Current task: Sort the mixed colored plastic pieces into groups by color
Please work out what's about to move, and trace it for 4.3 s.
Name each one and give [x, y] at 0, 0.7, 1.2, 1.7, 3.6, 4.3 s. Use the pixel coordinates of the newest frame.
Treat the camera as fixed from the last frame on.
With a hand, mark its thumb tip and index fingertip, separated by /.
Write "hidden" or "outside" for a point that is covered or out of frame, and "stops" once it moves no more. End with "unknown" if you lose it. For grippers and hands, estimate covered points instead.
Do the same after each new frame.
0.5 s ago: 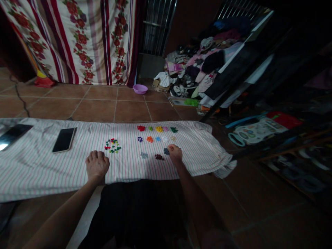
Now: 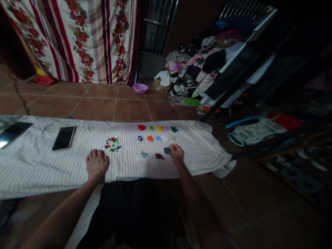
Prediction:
small black plastic piece: hidden hidden hidden [117, 138] [170, 150] [174, 151]
right hand: [171, 146]/[169, 147] [138, 143]/[135, 142] [118, 141]/[115, 139] [119, 140]/[116, 139] [171, 152]/[170, 151] [175, 155]/[172, 151]

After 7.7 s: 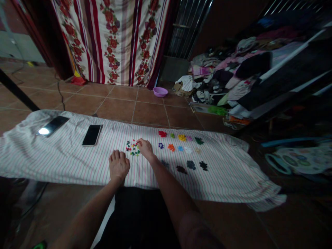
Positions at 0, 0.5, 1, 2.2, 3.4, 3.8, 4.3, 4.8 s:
small black plastic piece: [137, 142] [147, 145] [158, 148] [198, 166] hidden hidden hidden hidden

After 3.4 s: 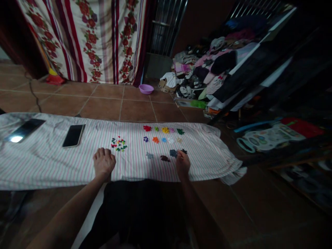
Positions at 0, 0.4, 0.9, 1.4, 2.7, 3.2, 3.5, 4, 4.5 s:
small black plastic piece: hidden hidden hidden [113, 138] hidden [143, 143] [156, 146] [179, 153] [180, 152]
right hand: [179, 155]/[176, 151] [155, 148]/[151, 145] [120, 141]/[117, 142] [114, 139]/[114, 140] unknown

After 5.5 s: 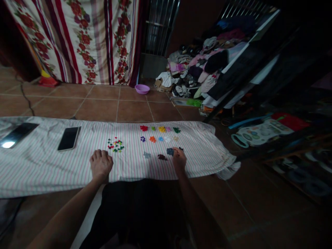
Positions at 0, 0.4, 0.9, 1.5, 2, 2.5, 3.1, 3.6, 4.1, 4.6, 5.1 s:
small black plastic piece: hidden hidden hidden hidden [111, 137] [122, 139] [143, 142] [171, 150] [175, 153] hidden hidden
right hand: [176, 152]/[172, 149] [152, 147]/[148, 145] [121, 144]/[116, 142] [111, 139]/[107, 140] [113, 138]/[110, 139] [124, 140]/[121, 140] [144, 143]/[142, 142] [172, 153]/[170, 150] [176, 158]/[174, 154] [175, 159]/[174, 155] [174, 159]/[171, 157]

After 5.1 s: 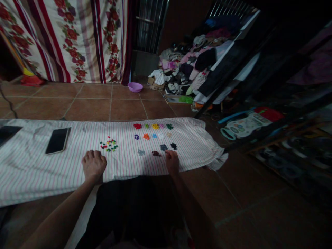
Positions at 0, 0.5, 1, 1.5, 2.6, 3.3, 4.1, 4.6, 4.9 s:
right hand: [168, 154]/[165, 153] [159, 154]/[157, 152] [154, 154]/[156, 150] [152, 152]/[152, 150] [156, 157]/[154, 157] [117, 151]/[115, 151] [103, 148]/[101, 149] [103, 147]/[102, 148] [108, 145]/[105, 144]

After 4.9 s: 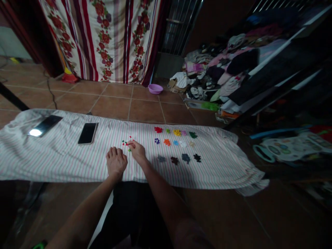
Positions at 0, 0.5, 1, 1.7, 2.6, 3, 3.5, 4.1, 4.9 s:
small dark plastic piece: [128, 145] [142, 146] [177, 153] [202, 160] hidden hidden hidden hidden hidden
small green plastic piece: hidden hidden hidden hidden hidden hidden [136, 148] [136, 149] [156, 141]
right hand: [129, 145]/[127, 144] [144, 146]/[141, 145] [180, 156]/[176, 153] [206, 163]/[201, 160] [205, 164]/[204, 162] [171, 153]/[167, 150] [139, 150]/[134, 148] [137, 150]/[134, 150] [156, 143]/[155, 142]

